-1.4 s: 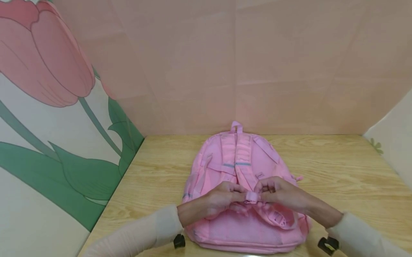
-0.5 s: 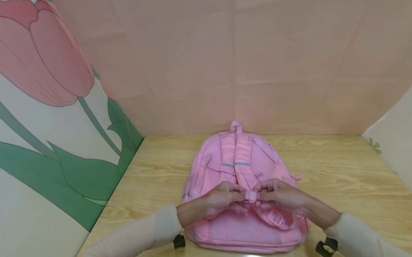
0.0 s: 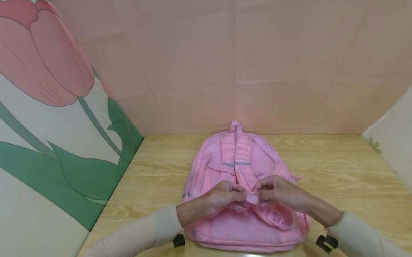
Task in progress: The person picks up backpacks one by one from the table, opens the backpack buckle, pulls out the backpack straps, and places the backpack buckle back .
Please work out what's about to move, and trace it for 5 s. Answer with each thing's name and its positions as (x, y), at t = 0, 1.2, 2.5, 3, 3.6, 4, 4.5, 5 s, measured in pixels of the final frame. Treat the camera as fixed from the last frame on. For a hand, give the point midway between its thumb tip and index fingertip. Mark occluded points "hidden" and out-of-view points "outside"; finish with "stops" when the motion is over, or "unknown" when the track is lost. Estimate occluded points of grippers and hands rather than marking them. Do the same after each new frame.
right hand: (263, 197) (267, 204) (265, 207) (267, 205) (264, 204) stops

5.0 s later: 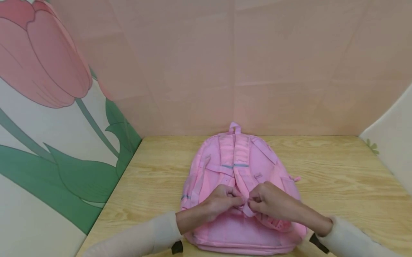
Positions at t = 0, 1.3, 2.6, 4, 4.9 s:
right hand: (263, 208) (273, 204) (261, 200) (270, 199) (278, 199)

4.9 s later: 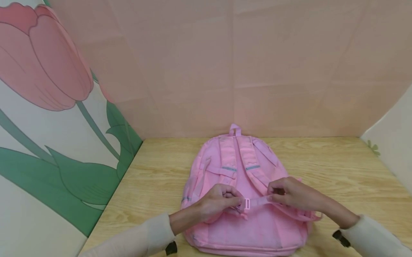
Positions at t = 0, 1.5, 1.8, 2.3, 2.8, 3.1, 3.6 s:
right hand: (278, 201) (280, 200) (279, 199) (274, 200) (269, 204) (266, 206) (266, 207)

